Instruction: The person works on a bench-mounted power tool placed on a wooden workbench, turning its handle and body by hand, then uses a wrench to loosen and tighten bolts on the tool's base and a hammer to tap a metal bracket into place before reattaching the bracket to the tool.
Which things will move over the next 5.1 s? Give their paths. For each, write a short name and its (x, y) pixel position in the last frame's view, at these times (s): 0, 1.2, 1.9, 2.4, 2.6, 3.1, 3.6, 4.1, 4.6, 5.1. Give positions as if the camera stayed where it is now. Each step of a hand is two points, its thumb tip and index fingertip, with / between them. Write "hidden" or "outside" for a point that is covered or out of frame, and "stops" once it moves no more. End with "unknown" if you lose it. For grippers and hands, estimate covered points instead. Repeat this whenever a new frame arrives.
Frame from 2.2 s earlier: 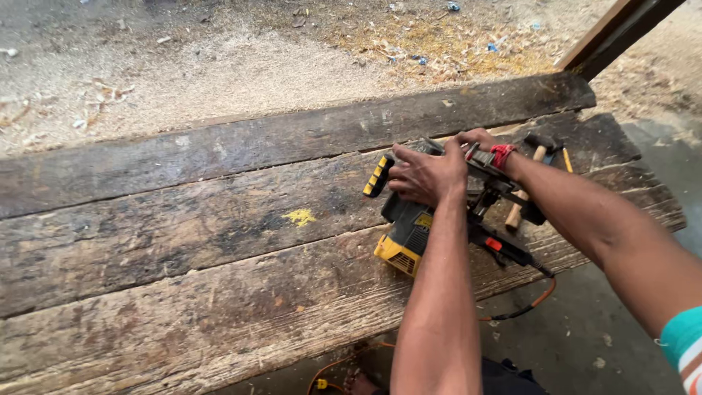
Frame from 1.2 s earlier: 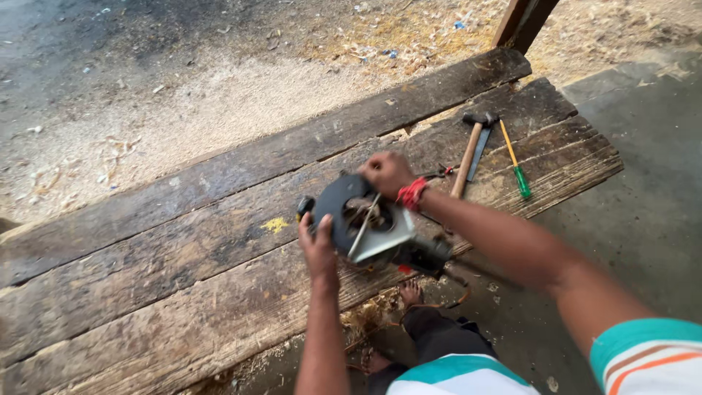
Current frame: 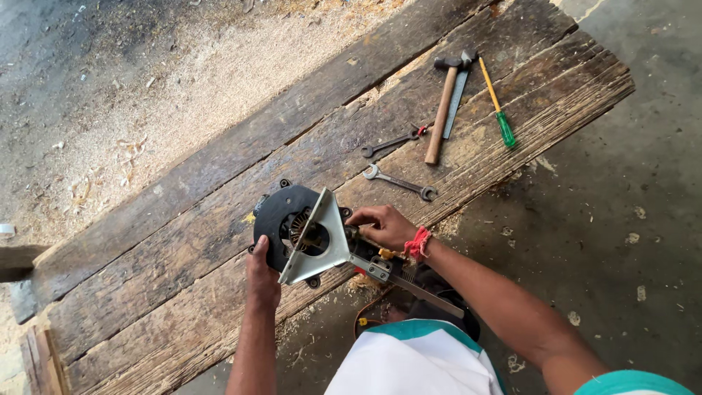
black and yellow electric router: (296, 228) (355, 202) (370, 183) (375, 185) (374, 184) (367, 184) (365, 179) (337, 200) (314, 212) (307, 225)
triangular metal guide bracket: (324, 244) (380, 210) (399, 127) (406, 130) (405, 128) (399, 133) (406, 137) (361, 218) (331, 231) (323, 244)
left hand: (263, 238)/(275, 235) (329, 209)/(312, 200) (383, 115)/(344, 148) (383, 122)/(343, 150) (384, 121)/(343, 151) (378, 124)/(339, 155) (364, 133)/(329, 159) (315, 211)/(304, 200) (282, 211)/(268, 197) (255, 258)/(257, 255)
right hand: (355, 232)/(345, 222) (370, 155)/(380, 157) (396, 116)/(395, 123) (404, 127)/(404, 128) (402, 120)/(404, 123) (391, 123)/(393, 125) (391, 117)/(393, 119) (355, 161)/(362, 162) (334, 174)/(343, 176) (414, 181)/(418, 178)

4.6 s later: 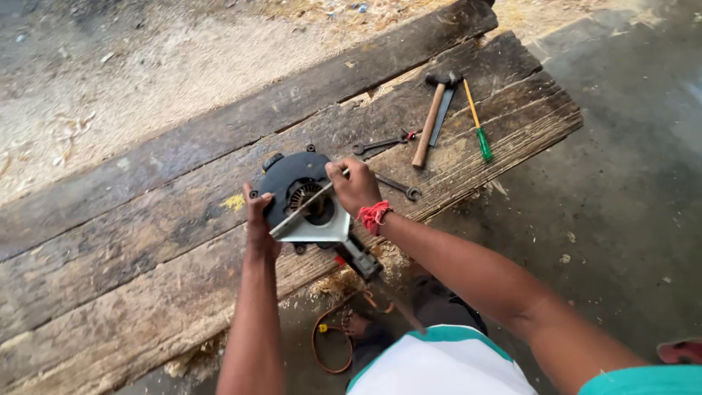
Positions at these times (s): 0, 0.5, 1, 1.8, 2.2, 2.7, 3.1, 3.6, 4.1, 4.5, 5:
black and yellow electric router: (304, 200) (294, 213) (294, 213) (298, 206) (302, 198) (306, 194) stops
triangular metal guide bracket: (320, 219) (309, 233) (309, 233) (311, 228) (314, 217) (318, 213) stops
larger silver open-ended wrench: (394, 184) (394, 184) (394, 184) (383, 188) (404, 205) (391, 234) stops
smaller dark open-ended wrench: (380, 145) (380, 145) (377, 151) (401, 191) (426, 206) (423, 238) (420, 240) (410, 238) (409, 239) (408, 237) (405, 213)
left hand: (267, 198)/(247, 185) (230, 245)/(231, 244) (413, 258)/(341, 277) (366, 267)/(344, 292) (366, 259)/(331, 277) (370, 254)/(340, 269) (374, 259)/(345, 272) (396, 259)/(396, 260) (358, 237)/(367, 226) (355, 235)/(359, 222) (350, 230)/(353, 221)
right hand: (327, 164)/(333, 169) (395, 184)/(398, 183) (374, 154)/(368, 150) (386, 205)/(393, 195) (408, 210)/(410, 213) (405, 238)/(406, 240) (399, 238)/(399, 240) (393, 238)/(394, 239) (392, 238)/(389, 241) (391, 237)/(390, 239) (392, 209)/(387, 218)

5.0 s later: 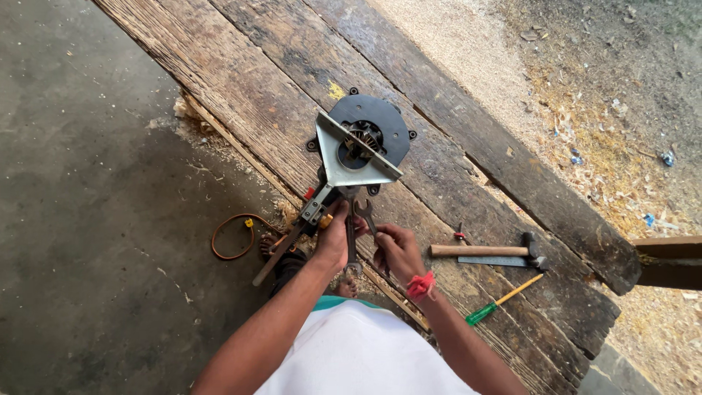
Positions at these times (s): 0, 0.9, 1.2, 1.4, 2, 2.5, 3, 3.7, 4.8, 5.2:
smaller dark open-ended wrench: (375, 235) (396, 228) (409, 213) (403, 206) (398, 178) (386, 194) (385, 202) (416, 238) (363, 218) (360, 218)
right hand: (378, 234)/(368, 232) (396, 226)/(403, 216) (413, 210)/(434, 190) (415, 201)/(436, 194) (403, 174)/(424, 159) (404, 193)/(404, 195) (403, 205)/(405, 208) (416, 196)/(408, 213) (362, 225)/(364, 192) (359, 236)/(358, 205)

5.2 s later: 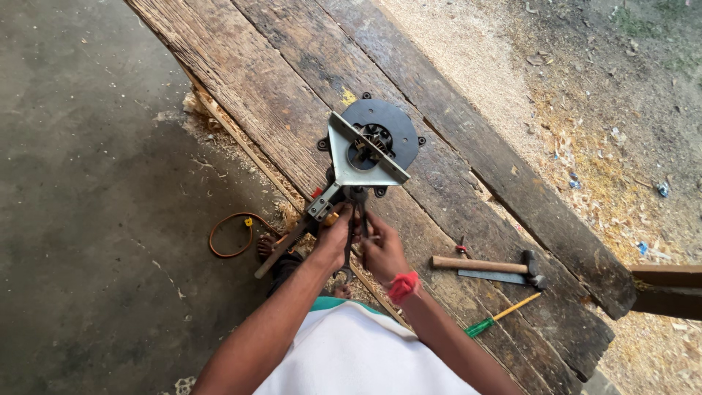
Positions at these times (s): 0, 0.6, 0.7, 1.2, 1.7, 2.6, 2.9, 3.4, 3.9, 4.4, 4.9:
larger silver open-ended wrench: (349, 238) (347, 237) (346, 238) (344, 238) (344, 235) (348, 231) (346, 233) (325, 260) (307, 240) (311, 242) (325, 237)
smaller dark open-ended wrench: (364, 224) (390, 194) (390, 194) (390, 195) (383, 209) (378, 215) (399, 214) (414, 223) stops
left hand: (351, 206)/(358, 213) (348, 205)/(358, 207) (349, 205)/(358, 208) (348, 205)/(359, 210) (350, 203)/(362, 217) (354, 206)/(361, 217) (349, 211)/(354, 226) (328, 242)/(315, 252) (313, 236)/(297, 239) (318, 233)/(306, 239) (331, 233)/(321, 246)
right hand: (361, 242)/(362, 211) (391, 206)/(386, 194) (389, 207)/(386, 196) (387, 206)/(387, 202) (378, 209)/(378, 202) (370, 209)/(371, 201) (394, 219)/(398, 213) (341, 195)/(354, 186) (342, 187)/(347, 180) (346, 188)/(350, 170) (352, 189)/(356, 182)

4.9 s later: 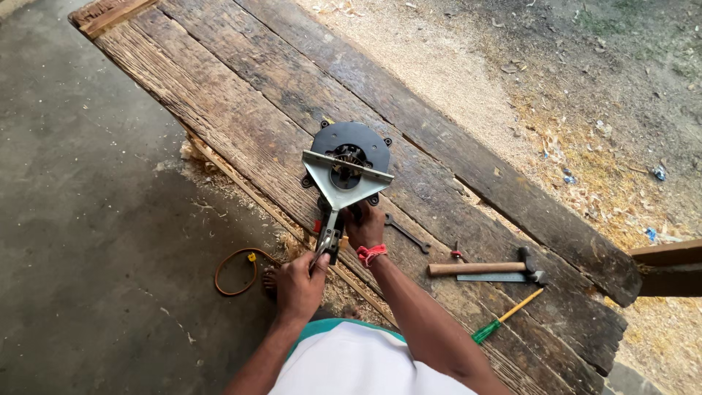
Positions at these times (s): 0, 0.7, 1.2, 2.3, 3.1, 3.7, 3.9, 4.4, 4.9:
black and yellow electric router: (347, 168) (347, 168) (343, 167) (343, 167) (355, 171) (364, 169) (372, 155) (378, 134) (376, 133)
triangular metal guide bracket: (342, 185) (341, 186) (337, 187) (337, 187) (350, 193) (358, 187) (371, 167) (378, 147) (373, 152)
larger silver open-ended wrench: (317, 256) (307, 255) (297, 250) (531, 347) (525, 343) stops
smaller dark open-ended wrench: (407, 234) (402, 230) (405, 255) (525, 354) stops
left hand: (327, 254)/(319, 268) (320, 253)/(309, 263) (310, 252)/(318, 261) (321, 235)/(327, 234) (343, 229)/(341, 241) (351, 221)/(347, 234) (364, 202)/(360, 215) (371, 176)/(368, 187) (363, 186)/(363, 199)
right hand: (345, 210)/(348, 203) (395, 239)/(401, 221) (393, 247)/(388, 252) (517, 336)/(522, 351) (361, 242)/(355, 253) (355, 239)/(357, 232) (367, 217)/(367, 212) (377, 200)/(378, 195) (374, 205)/(374, 204)

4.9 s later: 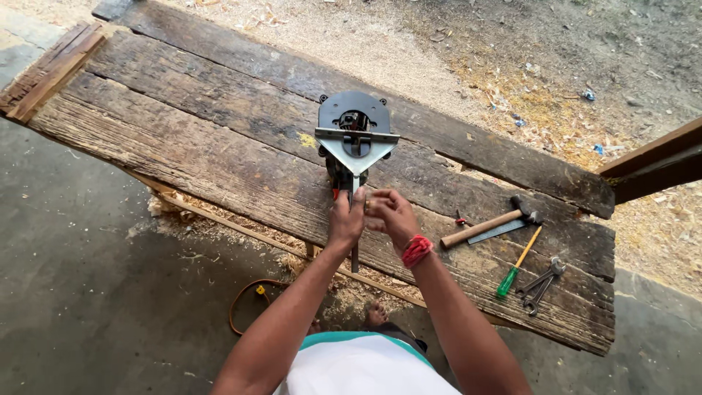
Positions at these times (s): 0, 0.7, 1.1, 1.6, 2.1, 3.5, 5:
black and yellow electric router: (353, 134) (354, 140) (354, 134) (355, 138) (356, 145) (333, 145) (333, 145)
triangular metal guide bracket: (356, 153) (355, 163) (355, 154) (354, 182) (327, 276) (405, 233) (408, 230)
wooden-handled hammer: (488, 225) (488, 225) (488, 225) (488, 225) (488, 225) (480, 227) (428, 241)
left hand: (360, 187)/(361, 199) (355, 196)/(359, 208) (358, 186)/(360, 198) (355, 219)/(356, 231) (329, 325)/(317, 324) (376, 268)/(366, 241) (393, 253)/(377, 239)
right hand: (375, 201)/(374, 201) (351, 187)/(349, 195) (357, 174)/(347, 169) (354, 171)/(346, 167) (361, 170)/(353, 174) (460, 220)/(466, 238) (444, 265)/(454, 267)

